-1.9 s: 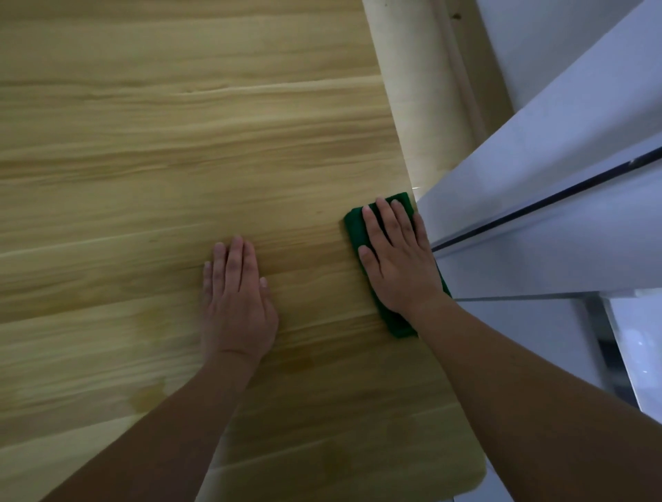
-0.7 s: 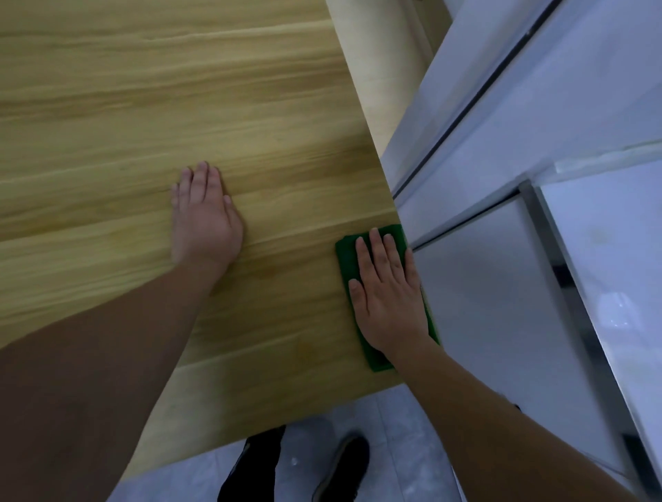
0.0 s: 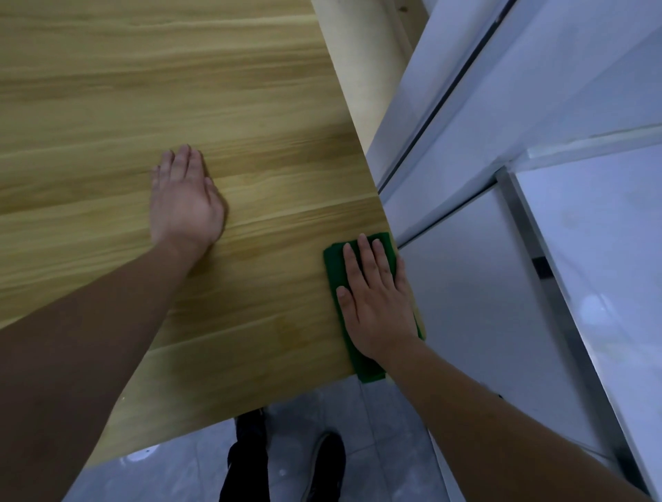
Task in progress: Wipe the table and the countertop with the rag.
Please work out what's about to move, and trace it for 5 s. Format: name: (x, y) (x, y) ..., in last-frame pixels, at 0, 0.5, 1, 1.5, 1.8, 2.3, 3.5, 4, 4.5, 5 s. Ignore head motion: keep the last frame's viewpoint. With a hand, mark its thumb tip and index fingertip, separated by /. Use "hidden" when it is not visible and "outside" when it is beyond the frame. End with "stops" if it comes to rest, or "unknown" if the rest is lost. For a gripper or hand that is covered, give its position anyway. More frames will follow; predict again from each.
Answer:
green rag: (372, 306) (388, 291) (340, 318) (335, 307) (322, 243) (305, 172) (245, 164) (249, 206) (258, 253) (267, 275)
left hand: (206, 181)/(191, 152) (206, 182)/(190, 152) (204, 180)/(189, 152) (204, 178)/(189, 149) (204, 175)/(189, 146) (205, 172)/(191, 143) (121, 149)/(103, 120) (121, 151)/(103, 123) (121, 151)/(103, 125) (176, 240)/(172, 203)
right hand: (342, 284)/(350, 243) (361, 264)/(373, 226) (309, 294)/(322, 253) (301, 285)/(311, 244) (291, 218)/(303, 180) (275, 148)/(284, 115) (213, 141)/(225, 107) (218, 187)/(231, 149) (226, 231)/(240, 191) (234, 254)/(247, 211)

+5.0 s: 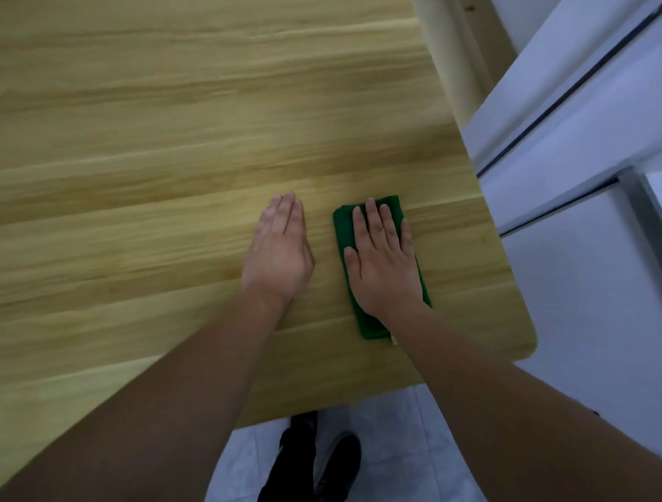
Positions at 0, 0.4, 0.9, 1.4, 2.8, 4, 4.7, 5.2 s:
green rag: (381, 267) (398, 328) (371, 337) (359, 331) (293, 191) (253, 185) (247, 306) (247, 356)
left hand: (297, 230)/(293, 196) (297, 231)/(293, 197) (293, 233)/(289, 197) (254, 221)/(251, 191) (165, 196)/(152, 168) (163, 198)/(152, 170) (163, 198)/(151, 170) (161, 203)/(150, 174)
right hand: (351, 245)/(364, 205) (366, 304)/(380, 263) (340, 309)/(357, 268) (328, 299)/(347, 258) (261, 167)/(272, 132) (218, 165)/(226, 131) (212, 284)/(226, 243) (212, 332)/(230, 289)

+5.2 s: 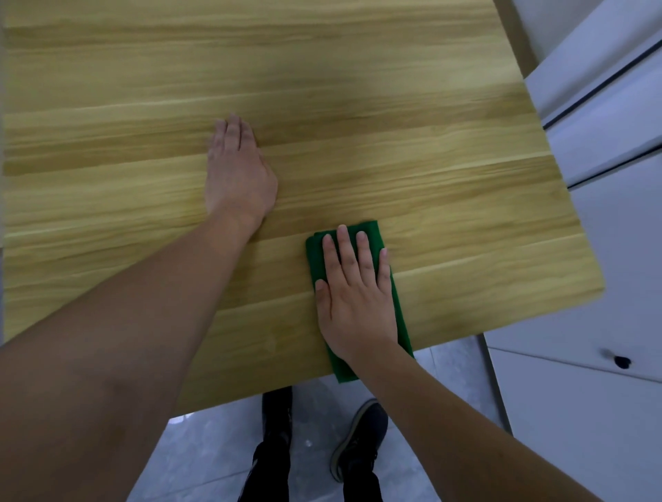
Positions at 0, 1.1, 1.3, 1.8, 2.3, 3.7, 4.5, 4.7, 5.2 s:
green rag: (357, 300) (293, 196) (288, 164) (282, 130) (264, 138) (252, 230) (258, 328) (261, 333) (241, 337)
left hand: (251, 149)/(236, 119) (146, 141)/(136, 109) (139, 142)/(128, 114) (138, 139)/(129, 109) (137, 139)/(128, 109) (134, 140)/(123, 106) (132, 144)/(124, 112) stops
right hand: (321, 277)/(333, 236) (259, 168)/(275, 130) (254, 136)/(268, 98) (248, 104)/(260, 69) (228, 111)/(244, 72) (214, 204)/(232, 162) (217, 305)/(237, 255) (218, 309)/(238, 258) (196, 312)/(217, 262)

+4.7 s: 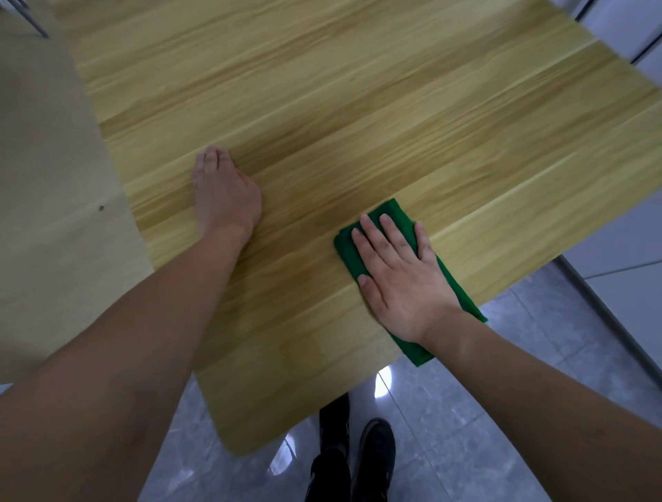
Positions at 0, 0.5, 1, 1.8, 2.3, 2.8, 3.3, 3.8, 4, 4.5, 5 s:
green rag: (407, 282) (390, 292) (383, 289) (324, 189) (314, 169) (311, 169) (277, 167) (277, 170) (282, 193) (303, 270) (329, 321)
left hand: (231, 169)/(214, 148) (233, 167)/(213, 147) (232, 168)/(212, 147) (232, 166)/(212, 145) (211, 161)/(205, 143) (180, 169)/(162, 147) (179, 167)/(162, 145) (179, 169)/(163, 146) (179, 169)/(164, 147) (180, 176)/(165, 153) (178, 175)/(165, 154)
right hand: (362, 271)/(358, 226) (343, 282)/(341, 235) (338, 277)/(335, 230) (288, 177)/(288, 138) (278, 158)/(277, 120) (275, 159)/(274, 120) (240, 157)/(240, 121) (243, 161)/(243, 126) (247, 184)/(250, 147) (264, 260)/(271, 217) (289, 313)/(292, 264)

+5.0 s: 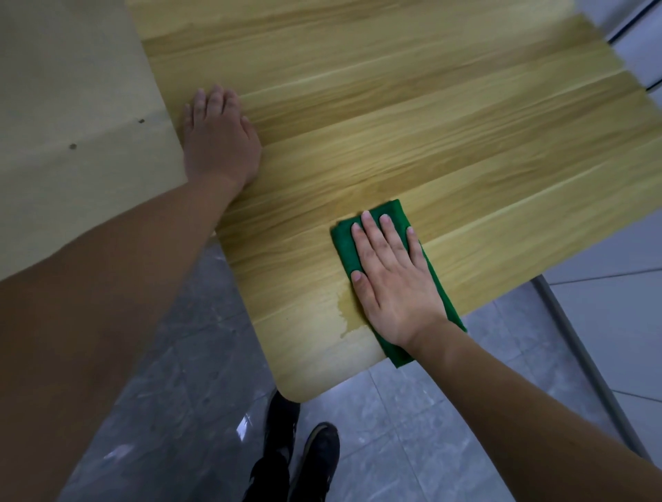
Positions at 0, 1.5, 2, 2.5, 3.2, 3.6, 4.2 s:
green rag: (396, 282) (322, 183) (317, 165) (314, 149) (286, 164) (294, 196) (327, 281)
left hand: (241, 115)/(225, 90) (241, 113)/(226, 85) (242, 112)/(229, 83) (213, 100)/(199, 66) (210, 99)/(197, 66) (211, 99)/(200, 67) (213, 105)/(198, 75)
right hand: (359, 269)/(359, 223) (287, 164)/(290, 121) (282, 147)/(285, 104) (280, 131)/(283, 89) (247, 149)/(251, 108) (255, 180)/(259, 137) (286, 264)/(292, 217)

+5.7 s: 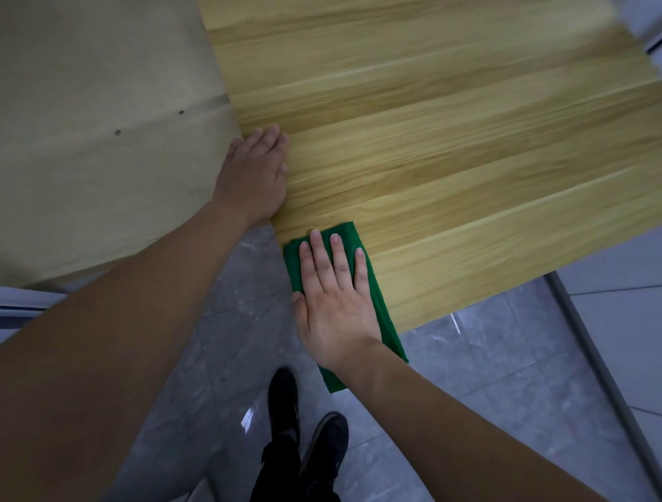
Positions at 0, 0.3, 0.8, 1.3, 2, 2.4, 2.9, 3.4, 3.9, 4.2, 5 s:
green rag: (341, 305) (335, 291) (320, 228) (307, 192) (294, 170) (295, 174) (301, 189) (481, 171) outside outside outside
left hand: (282, 160)/(282, 130) (266, 158)/(281, 131) (249, 129)/(265, 108) (232, 100)/(255, 91) (224, 98)/(255, 87) (271, 103)/(302, 81) (304, 135)/(323, 140) (479, 111)/(490, 118) outside outside outside
right hand: (300, 290)/(310, 240) (295, 272)/(304, 223) (281, 208)/(290, 163) (270, 176)/(277, 133) (257, 154)/(265, 112) (320, 179)/(354, 154) (330, 196)/(345, 188) (544, 190)/(538, 180) outside outside outside

